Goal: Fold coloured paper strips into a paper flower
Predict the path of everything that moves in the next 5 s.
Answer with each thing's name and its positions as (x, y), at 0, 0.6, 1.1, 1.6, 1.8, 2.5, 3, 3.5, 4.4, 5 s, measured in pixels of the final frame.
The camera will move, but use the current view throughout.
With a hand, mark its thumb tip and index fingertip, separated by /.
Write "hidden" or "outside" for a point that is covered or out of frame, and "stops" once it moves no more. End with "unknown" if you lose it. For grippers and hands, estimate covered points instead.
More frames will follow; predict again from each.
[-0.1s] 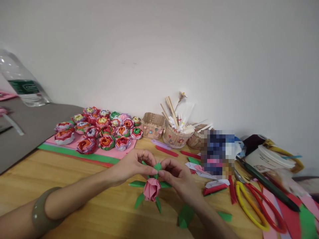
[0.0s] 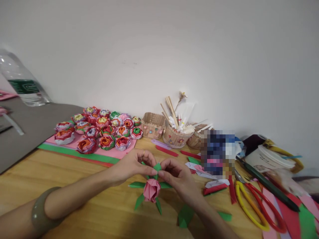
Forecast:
pink and green folded paper flower: (152, 188) (153, 176) (150, 182) (151, 181) (152, 179) (153, 168) (153, 166) (155, 166) (158, 172) (161, 170)
left hand: (158, 174)/(154, 169) (156, 168)/(154, 164) (156, 172)/(155, 169) (152, 171)/(152, 170) (155, 166)/(157, 165) (154, 159)/(155, 162) (155, 157)/(149, 158) (156, 154)/(147, 156) (158, 163)/(159, 161) (158, 165)/(160, 167)
right hand: (157, 171)/(160, 172) (160, 169)/(158, 172) (160, 176)/(160, 179) (158, 174)/(156, 179) (161, 174)/(157, 176) (157, 164)/(159, 173) (154, 169)/(157, 176) (160, 170)/(162, 176) (163, 167)/(159, 159) (165, 169)/(161, 161)

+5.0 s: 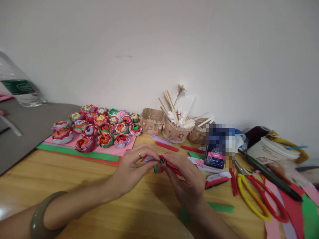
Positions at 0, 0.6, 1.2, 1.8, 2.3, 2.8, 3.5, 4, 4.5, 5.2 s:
pink and green folded paper flower: (160, 166) (154, 172) (155, 177) (155, 182) (158, 176) (155, 175) (156, 173) (156, 158) (155, 159) (152, 152)
left hand: (157, 161)/(159, 162) (159, 162)/(154, 164) (157, 165)/(153, 162) (158, 168)/(154, 162) (156, 164)/(155, 163) (155, 164)/(153, 161) (154, 161)/(154, 161) (151, 153)/(154, 157) (148, 150)/(149, 151) (149, 143)/(143, 145)
right hand: (165, 164)/(160, 156) (158, 163)/(163, 166) (157, 161)/(161, 164) (157, 165)/(160, 165) (162, 162)/(160, 165) (158, 164)/(157, 164) (163, 164)/(162, 166) (161, 156)/(161, 166) (157, 159)/(161, 169) (169, 157)/(171, 167)

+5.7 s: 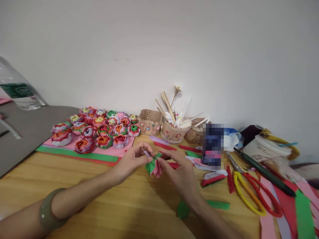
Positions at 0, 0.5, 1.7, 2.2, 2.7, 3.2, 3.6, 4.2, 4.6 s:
pink and green folded paper flower: (155, 167) (158, 163) (156, 168) (156, 169) (155, 174) (149, 177) stops
left hand: (154, 158)/(151, 154) (153, 159)/(154, 158) (152, 162)/(154, 160) (151, 162)/(154, 162) (153, 165)/(155, 165) (154, 162)/(150, 163) (154, 162)/(151, 163) (156, 168)/(152, 161) (154, 166)/(152, 162)
right hand: (159, 157)/(157, 153) (160, 159)/(159, 157) (159, 160)/(160, 161) (159, 161)/(161, 164) (157, 163)/(160, 168) (154, 162)/(160, 165) (155, 162)/(159, 166) (155, 165)/(160, 166) (158, 165)/(157, 170)

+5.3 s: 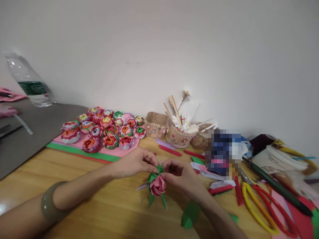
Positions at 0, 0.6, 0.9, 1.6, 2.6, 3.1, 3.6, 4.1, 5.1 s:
pink and green folded paper flower: (157, 183) (156, 184) (157, 179) (155, 173) (157, 173) (161, 173) (161, 171) (163, 165) (158, 187)
left hand: (159, 173)/(157, 171) (157, 175)/(155, 172) (158, 167)/(156, 169) (162, 161)/(160, 161) (159, 156)/(156, 157) (159, 161)/(157, 158) (159, 163)/(161, 162) (156, 162)/(158, 170) (162, 171)/(159, 167)
right hand: (161, 176)/(161, 174) (160, 175)/(160, 180) (162, 171)/(161, 175) (164, 172)/(158, 170) (167, 177)/(161, 175) (166, 162)/(162, 158) (167, 167)/(163, 160) (169, 167)/(163, 163) (160, 170)/(165, 171)

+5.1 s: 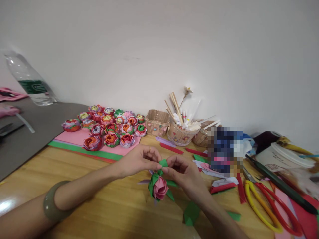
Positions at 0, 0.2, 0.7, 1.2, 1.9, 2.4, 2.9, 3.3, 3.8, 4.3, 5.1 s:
pink and green folded paper flower: (159, 185) (158, 184) (160, 177) (163, 177) (159, 162) (159, 162) (164, 170) (162, 172) (169, 168) (171, 173) (165, 176)
left hand: (163, 169)/(160, 165) (162, 168)/(159, 165) (161, 165)/(161, 162) (162, 155)/(164, 154) (159, 153)/(159, 155) (159, 149)/(155, 151) (161, 156)/(159, 155) (162, 163)/(164, 159) (161, 162)/(160, 158) (161, 165)/(164, 167) (164, 164)/(164, 162)
right hand: (161, 168)/(166, 169) (161, 167)/(165, 171) (163, 166)/(165, 168) (171, 166)/(168, 170) (162, 163)/(165, 170) (164, 163)/(170, 173) (169, 157)/(167, 157) (168, 161)/(166, 159) (172, 155)/(172, 156) (169, 157)/(169, 156) (168, 165)/(167, 161)

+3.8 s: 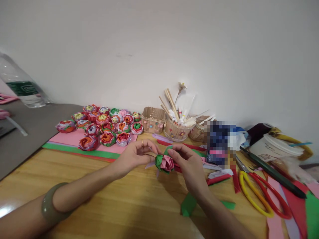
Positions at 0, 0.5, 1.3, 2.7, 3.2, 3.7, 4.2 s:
pink and green folded paper flower: (164, 163) (167, 167) (161, 170) (162, 171) (159, 173) (158, 172) (157, 169)
left hand: (157, 158)/(155, 154) (157, 160)/(160, 162) (160, 159)/(160, 157) (161, 162)/(162, 161) (160, 162)/(158, 156) stops
right hand: (167, 150)/(168, 152) (165, 152)/(165, 152) (164, 160)/(162, 156) (163, 163)/(165, 162) (162, 161)/(167, 167) (161, 157)/(161, 161) (162, 158)/(160, 158)

